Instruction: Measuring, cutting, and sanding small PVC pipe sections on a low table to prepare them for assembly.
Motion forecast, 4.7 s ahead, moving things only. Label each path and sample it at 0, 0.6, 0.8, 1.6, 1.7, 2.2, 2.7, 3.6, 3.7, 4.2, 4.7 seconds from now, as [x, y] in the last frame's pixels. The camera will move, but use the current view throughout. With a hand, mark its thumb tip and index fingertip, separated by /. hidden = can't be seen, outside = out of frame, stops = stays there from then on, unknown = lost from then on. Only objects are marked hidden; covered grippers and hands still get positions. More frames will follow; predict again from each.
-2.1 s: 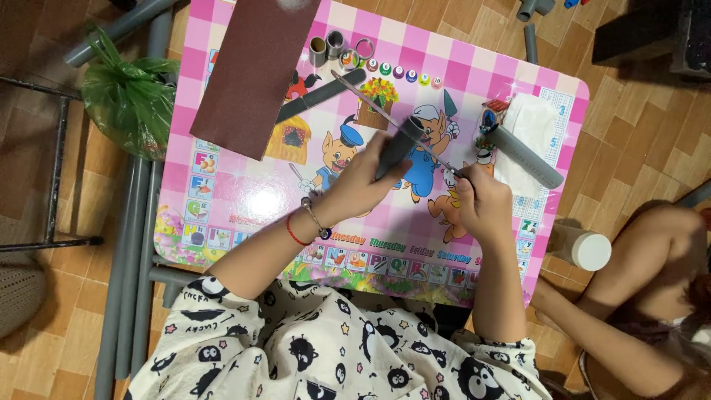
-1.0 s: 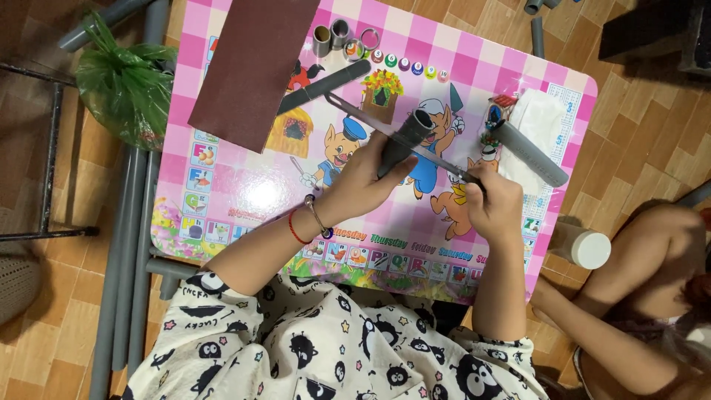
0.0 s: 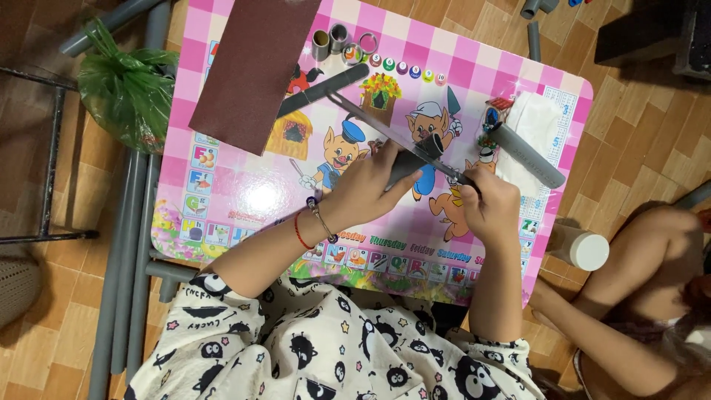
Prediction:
short gray PVC pipe with a cut groove: [410, 163] [410, 166] [401, 154] [397, 151] [398, 149] [399, 149] [398, 147] [394, 139] [400, 141] stops
small hand saw with black handle: [404, 144] [401, 139] [408, 140] [407, 142] [405, 140] [404, 135] [403, 132] [577, 128] [488, 164] [414, 123] [415, 129]
left hand: [417, 172]/[408, 149] [420, 179]/[411, 157] [411, 166]/[399, 145] [410, 160]/[401, 139] [411, 161]/[401, 144] [410, 161]/[398, 147] [412, 161]/[400, 146] [407, 146]/[396, 138] [414, 152]/[396, 138] [409, 158]/[401, 135] [411, 155]/[404, 133]
right hand: [464, 187]/[461, 180] [461, 181]/[455, 181] [467, 178]/[464, 175] [469, 178]/[466, 176] [468, 177]/[465, 176] [466, 177]/[464, 177] [466, 176]/[462, 177] [532, 198]/[497, 184] [495, 177]/[481, 183] [467, 172]/[468, 176] [471, 171]/[466, 172]

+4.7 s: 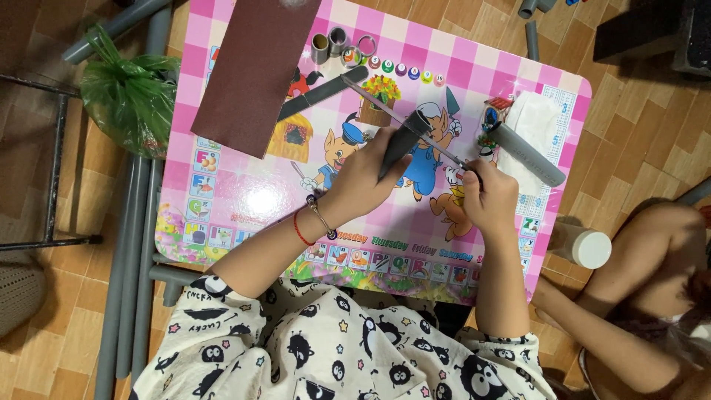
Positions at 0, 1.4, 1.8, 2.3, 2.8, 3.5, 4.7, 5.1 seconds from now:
short gray PVC pipe with a cut groove: [399, 146] [400, 145] [396, 146] [393, 148] [391, 137] [402, 144] [408, 153] [405, 159]
small hand saw with black handle: [413, 130] [408, 125] [409, 122] [410, 123] [526, 101] [428, 118] [418, 130] [413, 133]
left hand: [410, 156]/[402, 134] [410, 159]/[402, 141] [407, 155]/[397, 144] [403, 152]/[394, 147] [403, 144]/[391, 128] [407, 158]/[405, 130] [414, 163]/[411, 142] [415, 169]/[412, 158]
right hand: [469, 172]/[465, 173] [465, 168]/[465, 174] [462, 171]/[458, 185] [462, 169]/[456, 202] [522, 161]/[501, 175] [475, 166]/[472, 171] [470, 170]/[463, 171] [464, 173]/[458, 176]

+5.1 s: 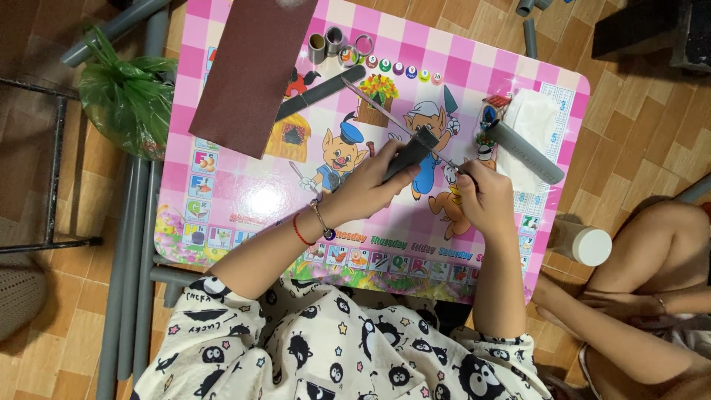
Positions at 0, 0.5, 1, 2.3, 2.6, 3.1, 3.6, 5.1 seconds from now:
short gray PVC pipe with a cut groove: [403, 159] [402, 155] [400, 152] [369, 142] [374, 152] [375, 162] [377, 151] [386, 152]
small hand saw with black handle: [412, 132] [414, 138] [415, 137] [420, 126] [418, 125] [398, 128] [412, 123] [536, 93]
left hand: [413, 169]/[411, 157] [412, 167]/[409, 154] [412, 162]/[410, 151] [368, 118]/[386, 124] [373, 128]/[391, 135] [391, 144]/[392, 150] [391, 137]/[397, 139] [401, 143]/[407, 146]
right hand: [463, 172]/[458, 175] [462, 174]/[460, 170] [468, 172]/[464, 168] [468, 167]/[467, 170] [463, 166]/[462, 170] [456, 168]/[458, 173] [468, 162]/[464, 157] [472, 152]/[474, 131]

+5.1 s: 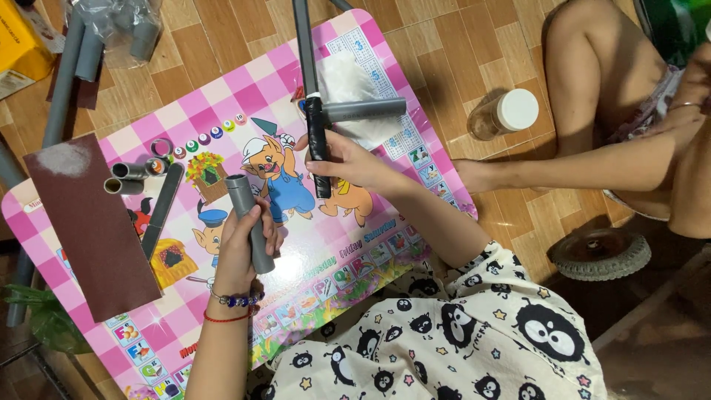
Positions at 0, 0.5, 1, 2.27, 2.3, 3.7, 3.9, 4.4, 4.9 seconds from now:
short gray PVC pipe with a cut groove: [251, 223] [252, 222] [254, 222] [265, 216] stops
small hand saw with black handle: [310, 83] [361, 86] [406, 143] [279, 159] [278, 160] [252, 185] [245, 175] [255, 139] [240, 158]
left hand: [254, 207]/[265, 203] [255, 206]/[266, 202] [262, 203]/[269, 200] [286, 216]/[279, 194] [287, 217]/[279, 194] [288, 214]/[279, 190] [284, 210]/[280, 194] stops
right hand: [309, 166]/[301, 147] [314, 160]/[311, 151] [347, 121]/[333, 139] [349, 222]/[360, 219] [346, 224]/[358, 219] [318, 180]/[323, 180] [312, 183]/[324, 187] [315, 173]/[337, 202] [309, 182]/[333, 210]

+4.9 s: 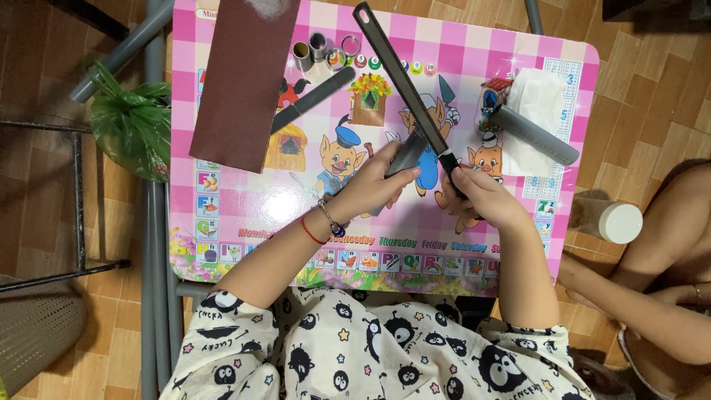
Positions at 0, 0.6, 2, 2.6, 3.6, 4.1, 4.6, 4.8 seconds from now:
short gray PVC pipe with a cut groove: [400, 166] [400, 163] [392, 152] stops
small hand saw with black handle: [412, 100] [515, 91] [496, 66] [502, 64] [513, 72] [505, 75] [492, 71] [477, 79]
left hand: [413, 169]/[412, 159] [413, 168]/[412, 156] [21, 235]/[95, 235] [232, 273]/[228, 273] unknown
right hand: [456, 164]/[454, 203] [507, 130]/[490, 166] [496, 133]/[480, 157] [499, 132]/[484, 157] [510, 137]/[492, 166] [504, 137]/[491, 164] [488, 139]/[480, 151] [479, 147]/[474, 148]

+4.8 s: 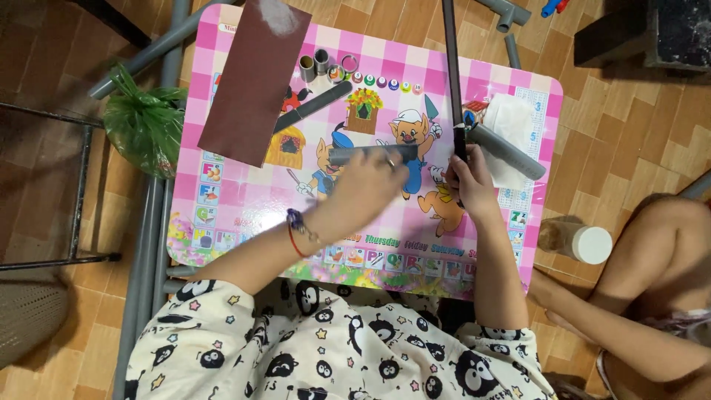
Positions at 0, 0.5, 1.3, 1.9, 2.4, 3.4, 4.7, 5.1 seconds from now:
short gray PVC pipe with a cut groove: [372, 153] [368, 129] [369, 131] [367, 128] [359, 131] [365, 129] [374, 133] [366, 123]
small hand saw with black handle: [455, 94] [425, 97] [398, 118] [397, 113] [398, 115] [397, 116] [415, 97] [413, 108]
left hand: [401, 196]/[409, 178] [375, 139]/[376, 115] [379, 138]/[373, 124] [376, 133]/[373, 109] [379, 200]/[399, 156] [379, 157]/[386, 127] [371, 143]/[377, 128] [353, 96]/[364, 87]
right hand: [456, 155]/[452, 155] [439, 180]/[451, 158] [419, 196]/[422, 180] [414, 189]/[419, 177] [417, 192]/[422, 177] [418, 190]/[420, 176] [436, 175]/[444, 154] [390, 207]/[388, 193]

